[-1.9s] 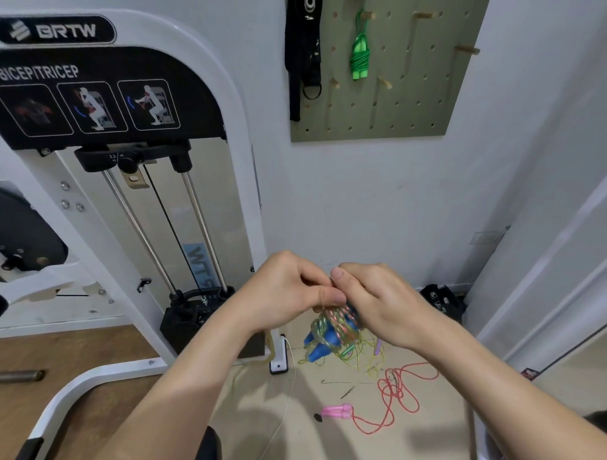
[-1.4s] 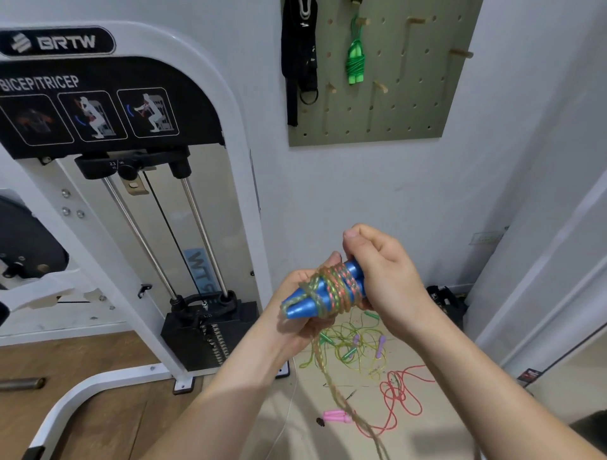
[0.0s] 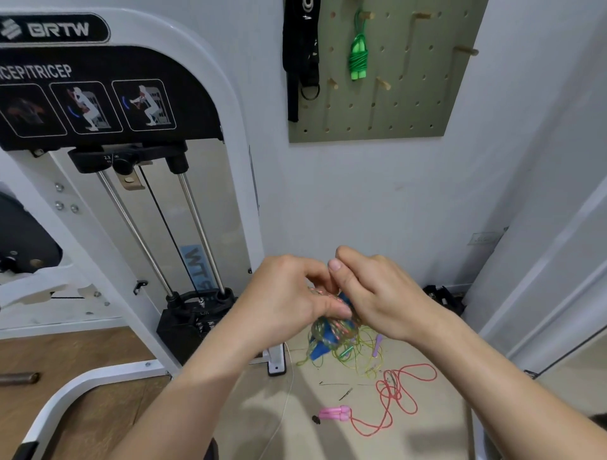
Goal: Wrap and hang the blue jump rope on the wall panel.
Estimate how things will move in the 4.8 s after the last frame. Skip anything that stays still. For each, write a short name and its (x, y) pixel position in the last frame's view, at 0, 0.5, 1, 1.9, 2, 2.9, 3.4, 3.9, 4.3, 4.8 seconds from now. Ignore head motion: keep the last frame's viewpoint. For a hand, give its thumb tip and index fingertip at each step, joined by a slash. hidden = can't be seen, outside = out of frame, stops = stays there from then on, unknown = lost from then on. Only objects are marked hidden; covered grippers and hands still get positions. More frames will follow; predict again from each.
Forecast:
blue-handled jump rope: (332, 330) (333, 305) (341, 261) (325, 327) (324, 323) (357, 269) (340, 288) (346, 308) (354, 288) (356, 284)
left hand: (353, 308)/(338, 295) (337, 272)/(341, 280) (315, 256)/(318, 254) (310, 298)/(329, 297) (311, 294)/(333, 285) (342, 303)/(340, 294) (329, 296)/(335, 272) (340, 295)/(339, 286) (329, 284)/(337, 278) (336, 301)/(341, 321)
right hand: (330, 260)/(350, 283) (319, 233)/(342, 251) (356, 237)/(321, 263) (324, 287)/(329, 295) (328, 284)/(327, 287) (375, 257)/(365, 269) (344, 265)/(315, 295) (334, 264)/(333, 287) (350, 253)/(347, 261) (389, 261)/(370, 271)

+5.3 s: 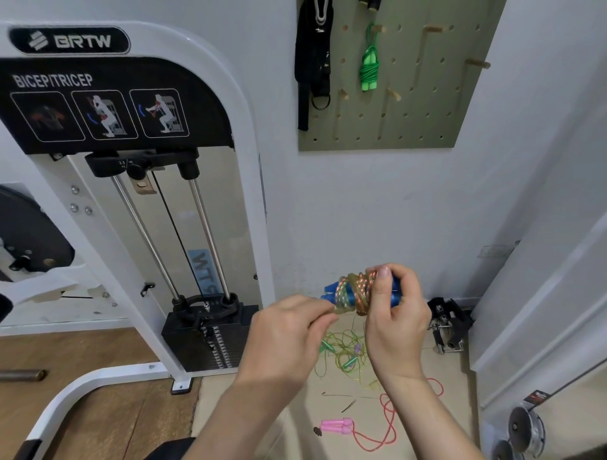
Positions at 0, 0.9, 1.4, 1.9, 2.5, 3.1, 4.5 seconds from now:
blue-handled jump rope: (357, 292) (331, 314) (324, 329) (333, 336) (358, 325) (365, 336) (352, 362)
left hand: (337, 312)/(335, 316) (317, 321)/(323, 321) (316, 314)/(318, 299) (316, 331)/(320, 325) (335, 274)/(342, 277) (333, 306)/(334, 284) (317, 335)/(321, 319)
right hand: (383, 269)/(373, 270) (313, 333)/(313, 275) (302, 333)/(306, 313) (316, 340)/(317, 327) (349, 288)/(347, 288) (344, 295)/(338, 295) (330, 331)/(319, 332)

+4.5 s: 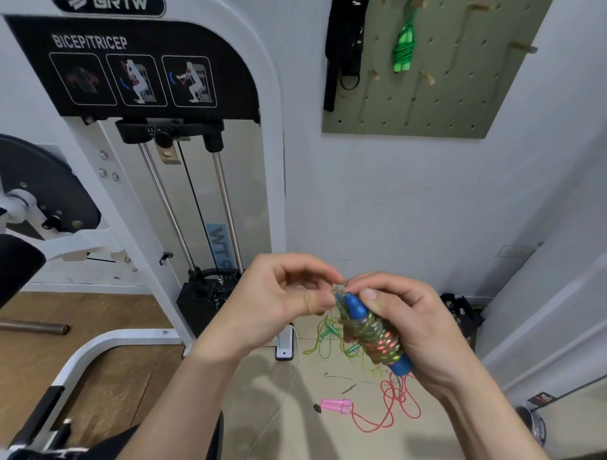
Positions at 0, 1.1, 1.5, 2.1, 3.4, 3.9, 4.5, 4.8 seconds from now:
blue-handled jump rope: (372, 332) (367, 336) (365, 356) (365, 344) (360, 356) (348, 324) (382, 284) (418, 228)
left hand: (339, 304)/(343, 290) (332, 303)/(332, 286) (324, 328)/(325, 323) (333, 326)/(330, 301) (319, 321)/(310, 319) (305, 294)/(306, 282) (355, 264)/(367, 264) (393, 221)/(402, 218)
right hand: (353, 300)/(341, 301) (348, 304)/(337, 303) (341, 317)/(332, 322) (350, 297)/(334, 302) (339, 331)/(326, 334) (314, 328)/(322, 318) (358, 282)/(373, 284) (400, 224)/(404, 218)

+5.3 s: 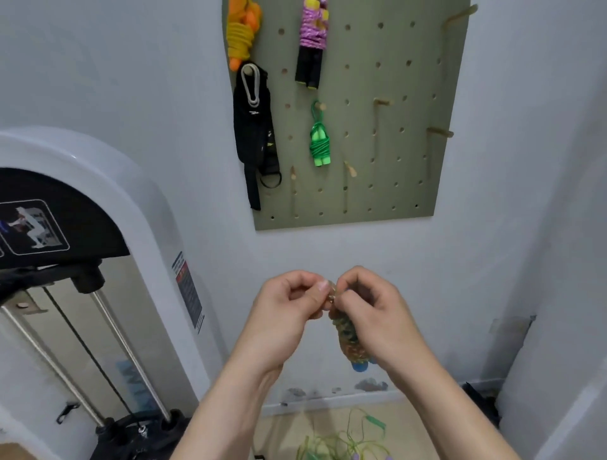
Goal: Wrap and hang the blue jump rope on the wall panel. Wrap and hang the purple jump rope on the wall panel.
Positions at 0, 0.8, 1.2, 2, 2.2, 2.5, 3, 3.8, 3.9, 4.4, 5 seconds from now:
blue-handled jump rope: (350, 337) (313, 196) (293, 193) (294, 193) (293, 196) (295, 191) stops
left hand: (326, 286)/(333, 293) (301, 164)/(304, 163) (292, 173)/(294, 171) (291, 174)/(292, 172) (292, 173)/(292, 172) (291, 174)/(292, 170) (287, 164)/(289, 166) (288, 184)/(288, 168) (282, 187)/(288, 178) (326, 251)/(337, 247) outside
right hand: (333, 296)/(336, 303) (302, 167)/(299, 168) (295, 178)/(293, 175) (297, 182)/(296, 180) (297, 180)/(297, 177) (298, 179)/(296, 178) (297, 166)/(298, 171) (300, 193)/(299, 173) (310, 199)/(304, 185) (375, 266)/(362, 263) outside

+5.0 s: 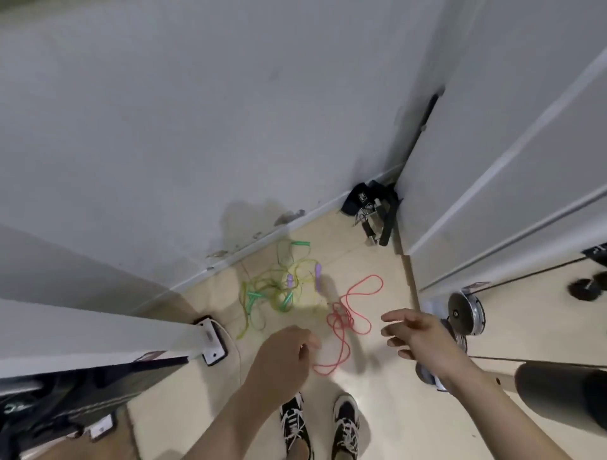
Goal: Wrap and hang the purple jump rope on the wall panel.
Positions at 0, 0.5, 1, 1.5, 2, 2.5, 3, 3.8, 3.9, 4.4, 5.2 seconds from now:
purple-handled jump rope with lime cord: (289, 282) (289, 282) (289, 282) (289, 282) (289, 282) (294, 286) (321, 289) (273, 255) (302, 215) (316, 213) (237, 234)
green-handled jump rope with green cord: (258, 292) (258, 292) (258, 292) (258, 292) (291, 278) (287, 219) (267, 252) (407, 315) (415, 323) outside hidden
green-handled jump rope with yellow cord: (287, 300) (287, 300) (287, 300) (285, 305) (301, 296) (281, 254) hidden hidden hidden hidden hidden
left hand: (304, 345)/(320, 343) (300, 348)/(308, 334) (300, 296)/(303, 292) (294, 307)/(297, 300) (296, 286)/(295, 286) (290, 220)/(286, 236) (344, 61)/(343, 164) unknown
right hand: (393, 331)/(380, 323) (348, 366)/(343, 347) (310, 304)/(307, 292) (318, 327)/(316, 317) (361, 272)/(359, 275) (343, 268)/(356, 249) (290, 217)/(293, 242) (336, 234)/(312, 174) (313, 253)/(322, 161) (256, 312)/(275, 335) (193, 81)/(236, 222)

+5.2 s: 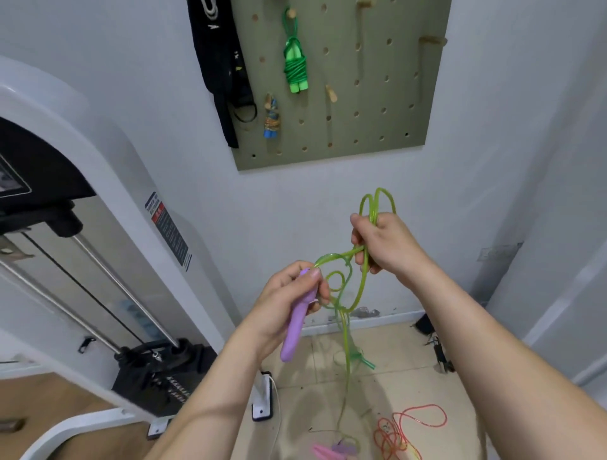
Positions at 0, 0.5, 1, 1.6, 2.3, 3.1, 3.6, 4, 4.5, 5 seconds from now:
purple-handled jump rope with lime cord: (341, 266) (378, 247) (327, 242) (336, 253) (337, 279) (295, 277) (285, 294) (295, 324) (301, 322) (296, 304)
green-handled jump rope with green cord: (351, 327) (271, 295) (181, 424) stops
left hand: (321, 275)/(320, 284) (225, 277)/(228, 267) (266, 307)/(277, 275) (323, 326)/(326, 337) (267, 264)/(264, 277) (239, 161)/(241, 187) (280, 319)/(288, 336) (266, 229)/(253, 253) (273, 260)/(286, 281) (277, 322)/(273, 352)
right hand: (355, 215)/(354, 242) (397, 196)/(374, 206) (327, 180)/(304, 187) (298, 202)/(287, 164) (346, 285)/(346, 251) (270, 309)/(266, 315) (283, 230)/(276, 245) (250, 347)/(247, 345) (301, 291)/(287, 309) (319, 235)/(300, 246)

